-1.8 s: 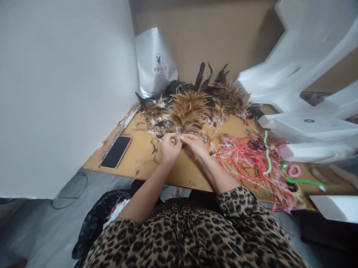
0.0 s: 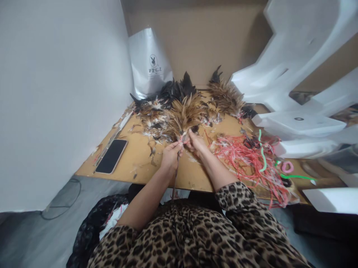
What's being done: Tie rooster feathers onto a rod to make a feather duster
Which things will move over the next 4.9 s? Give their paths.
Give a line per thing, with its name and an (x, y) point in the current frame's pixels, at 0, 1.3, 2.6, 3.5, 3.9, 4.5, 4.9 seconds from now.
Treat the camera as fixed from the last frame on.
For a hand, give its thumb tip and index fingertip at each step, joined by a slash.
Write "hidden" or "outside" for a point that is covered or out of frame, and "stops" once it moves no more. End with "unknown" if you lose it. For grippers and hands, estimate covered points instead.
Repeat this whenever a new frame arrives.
brown and black feather duster: (185, 112) (167, 112) (170, 109) (172, 109) (176, 108) (181, 112) (180, 110)
red plastic binding string: (183, 141) (190, 144) (175, 143) (174, 143) (173, 143) (171, 139) (171, 139)
small dark feather tuft: hidden (216, 114) (173, 136) (174, 136) hidden hidden hidden
left hand: (185, 142)/(182, 144) (174, 138)/(172, 140) (174, 139)/(172, 142) (174, 140)/(171, 140) (174, 140)/(170, 139) stops
right hand: (188, 128)/(184, 142) (216, 115)/(218, 121) (179, 136)/(182, 137) (173, 141)/(173, 143) (172, 141)/(175, 143) (169, 137)/(174, 142) (171, 138)/(177, 141)

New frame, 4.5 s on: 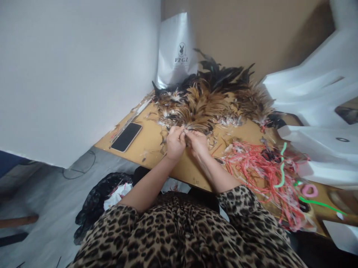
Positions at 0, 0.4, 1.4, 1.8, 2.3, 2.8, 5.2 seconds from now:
brown and black feather duster: (202, 106) (201, 103) (201, 114) (191, 109) (201, 111) (190, 108) (186, 108)
red plastic binding string: (185, 132) (186, 132) (185, 135) (184, 136) (184, 135) (184, 135) (198, 142)
left hand: (186, 133)/(187, 128) (186, 134)/(186, 129) (183, 140)/(187, 135) (185, 136)/(185, 138) (184, 140)/(186, 135) (185, 137)/(185, 141) (185, 134)/(184, 135)
right hand: (184, 129)/(187, 135) (186, 131)/(191, 135) (183, 133)/(192, 141) (183, 135)/(185, 140) (182, 133)/(190, 143) (183, 133)/(187, 144) unknown

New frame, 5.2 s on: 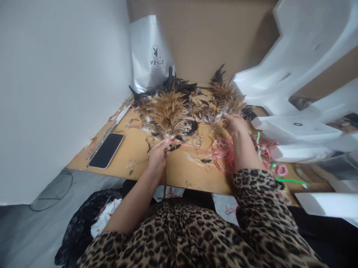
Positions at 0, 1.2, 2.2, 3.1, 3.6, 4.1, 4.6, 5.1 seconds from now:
brown and black feather duster: (168, 112) (175, 112) (195, 159) (179, 101) (183, 108) (184, 109) (179, 106) (172, 108)
red plastic binding string: (185, 144) (179, 152) (167, 151) (169, 140) (172, 144) stops
left hand: (171, 139)/(170, 139) (174, 145)/(173, 143) (166, 171)/(169, 159) (166, 143)/(165, 141) (171, 143)/(168, 140) (171, 144)/(168, 140) (172, 147)/(168, 145) (170, 143)/(166, 144)

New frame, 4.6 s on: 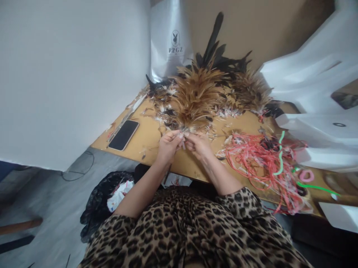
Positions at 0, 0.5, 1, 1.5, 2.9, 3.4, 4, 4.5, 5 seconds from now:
brown and black feather duster: (197, 94) (189, 96) (189, 98) (194, 98) (189, 101) (189, 102) (190, 103) (187, 102) (176, 100)
red plastic binding string: (184, 136) (183, 134) (177, 132) (181, 133) (184, 136) (184, 137) (184, 140) (181, 137) (182, 134)
left hand: (185, 135)/(181, 134) (183, 132)/(179, 133) (176, 132)/(175, 128) (178, 136)/(180, 129) (187, 137)/(186, 141) (186, 138)/(186, 141) (183, 137)/(184, 145) (180, 135)/(182, 142) (174, 132)/(175, 133)
right hand: (184, 133)/(189, 140) (183, 131)/(185, 137) (177, 131)/(176, 134) (181, 130)/(183, 135) (186, 136)/(189, 140) (183, 136)/(185, 139) (184, 138)/(186, 141) (181, 135)/(183, 141) (191, 135)/(194, 142)

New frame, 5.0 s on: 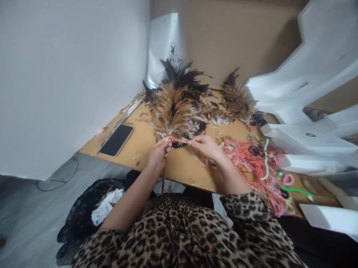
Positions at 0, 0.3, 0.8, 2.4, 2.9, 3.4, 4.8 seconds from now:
brown and black feather duster: (174, 107) (168, 106) (172, 108) (193, 105) (192, 104) (195, 104) (198, 104)
red plastic binding string: (179, 140) (181, 138) (184, 138) (187, 142) (186, 141) (185, 140) (182, 138)
small brown feather tuft: hidden hidden (220, 116) (186, 131) hidden hidden hidden
right hand: (188, 142)/(191, 148) (219, 124)/(219, 128) (218, 119)/(217, 120) (184, 138)/(185, 138) (185, 137)/(187, 139) (186, 138)/(185, 139) (182, 138)/(181, 143)

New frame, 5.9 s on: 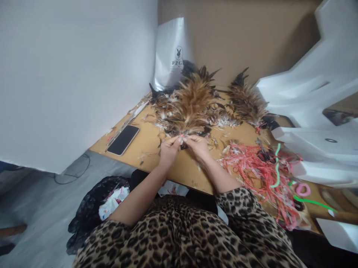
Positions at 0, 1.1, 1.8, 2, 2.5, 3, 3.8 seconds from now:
brown and black feather duster: (191, 103) (190, 106) (184, 108) (183, 108) (184, 108) (184, 107) (189, 107)
red plastic binding string: (182, 139) (183, 138) (192, 143) (193, 144) (194, 145) (192, 143) (186, 145)
small brown feather tuft: hidden hidden hidden hidden (234, 124) (207, 121) (187, 130)
right hand: (183, 139)/(184, 142) (182, 139)/(182, 145) (232, 123)/(235, 124) unknown

